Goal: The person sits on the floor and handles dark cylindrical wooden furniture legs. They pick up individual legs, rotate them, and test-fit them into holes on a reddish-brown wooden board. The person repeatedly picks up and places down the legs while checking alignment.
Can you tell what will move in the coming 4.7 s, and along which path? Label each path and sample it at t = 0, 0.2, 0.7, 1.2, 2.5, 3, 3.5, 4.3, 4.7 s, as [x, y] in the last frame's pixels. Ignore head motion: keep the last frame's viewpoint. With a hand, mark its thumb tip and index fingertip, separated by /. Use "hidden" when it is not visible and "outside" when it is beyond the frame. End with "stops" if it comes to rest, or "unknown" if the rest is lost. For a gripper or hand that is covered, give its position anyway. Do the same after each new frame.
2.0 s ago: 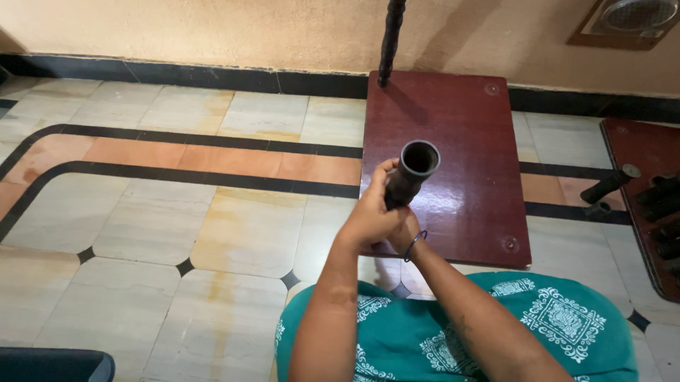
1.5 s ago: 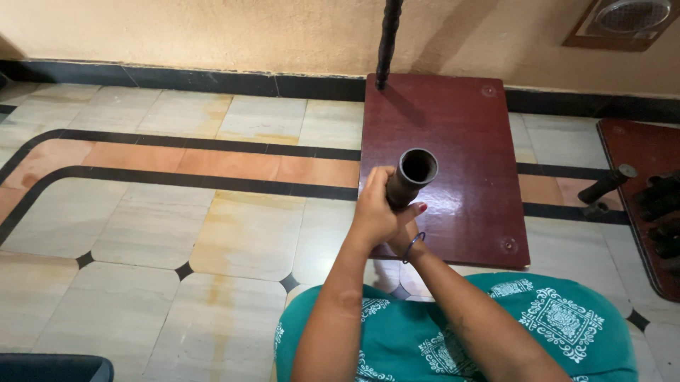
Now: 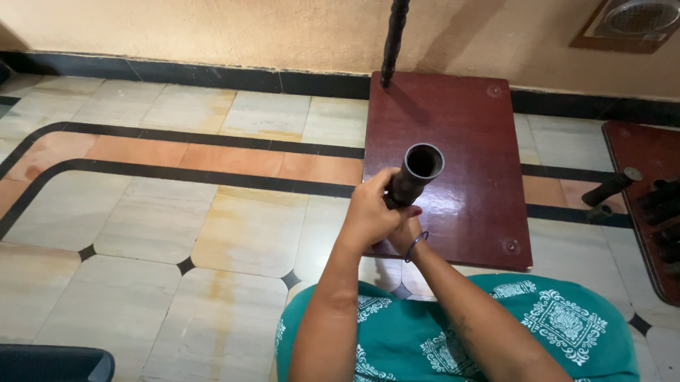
left hand: [422, 211]/[405, 175] [433, 206]/[402, 177] [425, 213]/[404, 180] [421, 208]/[397, 174] [434, 203]/[403, 171] [422, 213]/[403, 173] [421, 207]/[405, 167] [414, 210]/[404, 172] [431, 209]/[402, 181]

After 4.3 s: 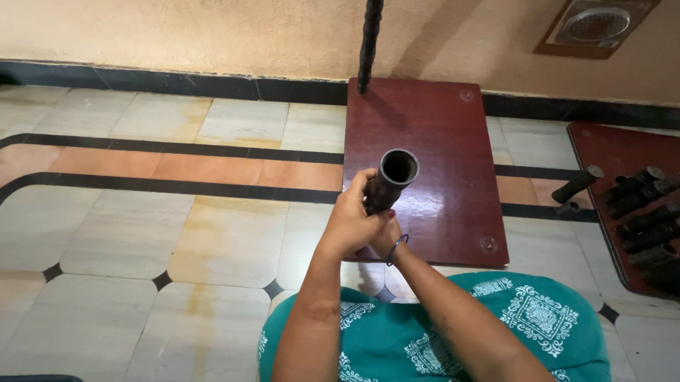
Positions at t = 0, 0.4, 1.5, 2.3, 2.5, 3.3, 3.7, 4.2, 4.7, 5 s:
dark turned leg segment with hollow end: [390, 181] [386, 175] [378, 186] [315, 176] [342, 181] [468, 209] [546, 154] [581, 170] [571, 179] [569, 181]
left hand: [393, 211]/[382, 174] [409, 209]/[380, 183] [408, 195]/[381, 181] [320, 171]/[334, 174] [375, 193]/[363, 186] [444, 253]/[415, 224] [460, 234]/[448, 207] [373, 197]/[365, 191] stops
right hand: [357, 221]/[358, 211] [353, 223]/[354, 214] [355, 227]/[356, 209] [352, 226]/[363, 199] [351, 233]/[359, 206] [447, 250]/[426, 212] [498, 199]/[494, 185] [554, 185]/[580, 189] [541, 204]/[564, 203] [533, 210]/[562, 208]

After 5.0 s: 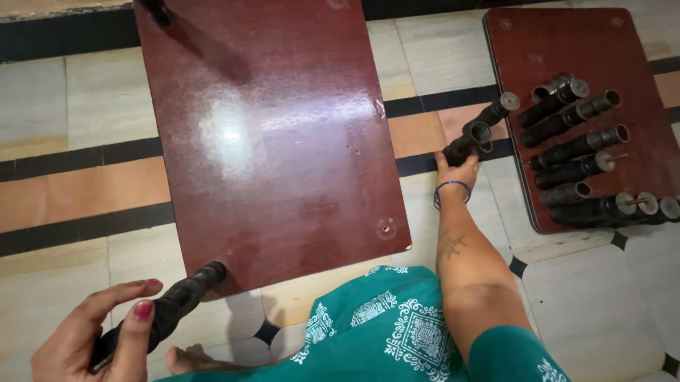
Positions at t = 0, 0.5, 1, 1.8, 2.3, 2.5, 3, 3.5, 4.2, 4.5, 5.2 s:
dark turned leg segment with hollow end: [466, 143] [497, 163] [518, 123] [518, 100] [518, 100] [518, 100] [518, 100] [518, 100] [518, 100] [518, 100] hidden
dark turned leg segment with protruding screw: [151, 324] [151, 324] [151, 324] [151, 324] [151, 324] [151, 324] [151, 324] [151, 324] [151, 324] [151, 324] [198, 294]
short dark hollow leg foot: [477, 146] [477, 146] [477, 146] [477, 146] [477, 146] [477, 146] [494, 143] [493, 144] [508, 137] [508, 137] hidden
left hand: [143, 302]/[143, 292] [122, 315]/[122, 305] [123, 342]/[139, 316] [115, 329]/[134, 325] [113, 329]/[122, 327] [115, 328]/[122, 326] [111, 329]/[118, 328] [109, 326]/[115, 326] [105, 326]/[110, 326] [93, 326]/[102, 329] [217, 289]/[212, 272]
right hand: [437, 156]/[469, 149] [472, 167]/[494, 173] [498, 144]/[514, 143] [506, 148]/[506, 138] [436, 135]/[454, 120] [439, 138]/[460, 122] [449, 139]/[469, 123] [474, 146]/[479, 153] [479, 149]/[494, 146] [480, 150]/[495, 147] [427, 155]/[432, 145]

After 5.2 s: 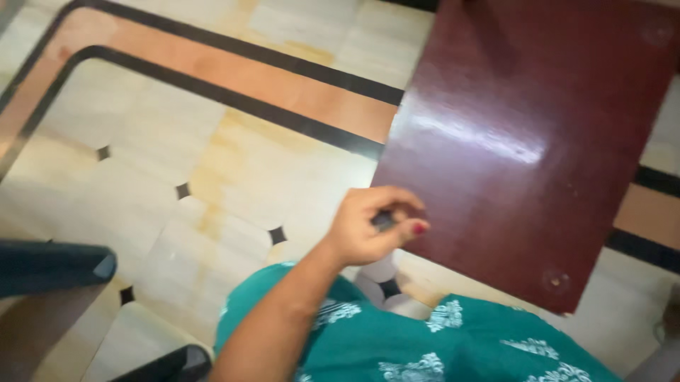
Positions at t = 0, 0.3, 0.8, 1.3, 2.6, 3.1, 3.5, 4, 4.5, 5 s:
dark turned leg segment with protruding screw: [384, 221] [362, 234] [362, 228] [375, 229] [361, 219] [367, 210] [358, 214] [359, 222] [359, 213] [365, 215]
left hand: [418, 224]/[417, 209] [334, 213]/[403, 207] [356, 211]/[399, 199] [368, 211]/[404, 210] [360, 251]/[382, 203] [385, 220]/[362, 187] [357, 233]/[356, 200] [370, 241]/[362, 201] [366, 242]/[360, 199] [375, 242]/[371, 202]
right hand: [616, 221]/[627, 214] [553, 220]/[560, 199] [359, 244]/[372, 200] [359, 212]/[362, 194] [346, 217]/[356, 197] [348, 211]/[360, 179] [353, 220]/[359, 189] [364, 196]/[366, 184] [357, 206]/[360, 197] [361, 205]/[364, 192]

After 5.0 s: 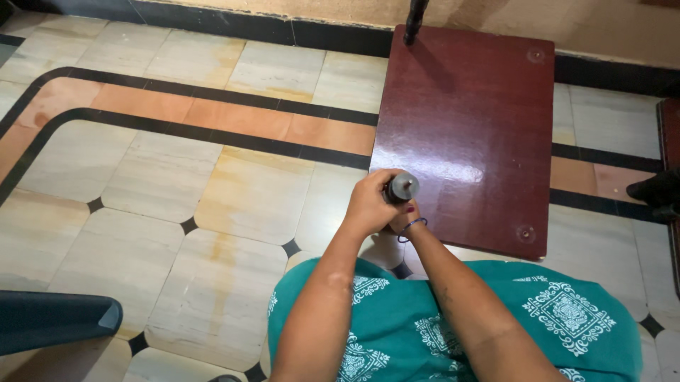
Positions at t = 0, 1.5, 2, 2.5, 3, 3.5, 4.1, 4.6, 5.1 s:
dark turned leg segment with protruding screw: [399, 190] [399, 191] [383, 170] [370, 165] [371, 163] [411, 181] [599, 212] outside [678, 218]
left hand: [413, 206]/[406, 174] [400, 209]/[403, 172] [406, 190]/[387, 174] [389, 163]/[386, 163] [383, 160]/[386, 162] [415, 201]/[398, 170] [424, 213]/[412, 184] [406, 203]/[398, 195] [403, 199]/[402, 194]
right hand: [378, 203]/[378, 192] [378, 205]/[379, 191] [372, 208]/[379, 188] [371, 205]/[377, 189] [373, 206]/[379, 191] [427, 218]/[441, 168] [579, 230]/[607, 208] outside [667, 221]/outside

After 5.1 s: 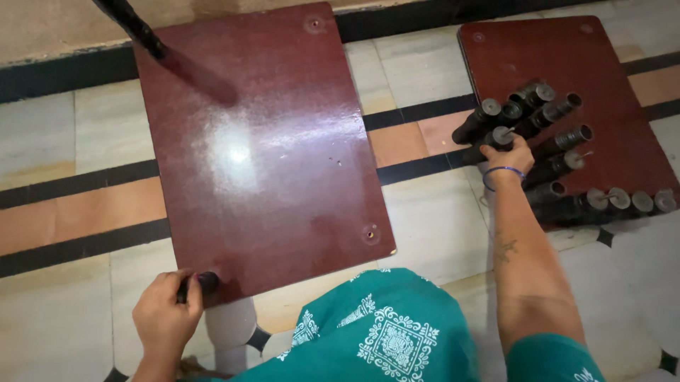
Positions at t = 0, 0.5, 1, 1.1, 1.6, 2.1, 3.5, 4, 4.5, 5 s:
short dark hollow leg foot: [198, 285] [194, 285] [182, 289] [185, 284] [193, 286] [207, 279] [195, 283] stops
left hand: [193, 277]/[190, 272] [190, 276]/[188, 272] [185, 284]/[183, 280] [194, 281]/[191, 275] [195, 297]/[186, 268] [203, 303]/[184, 282] [209, 297]/[181, 281] [193, 307]/[180, 277] [205, 302]/[187, 275] [201, 285]/[170, 284]
right hand: [482, 149]/[505, 137] [488, 145]/[508, 136] [461, 165]/[475, 149] [437, 167]/[447, 151] [243, 280]/[234, 251] [221, 292]/[209, 258] [213, 288]/[203, 263] [211, 287]/[201, 260] [218, 283]/[208, 255] [212, 284]/[201, 257]

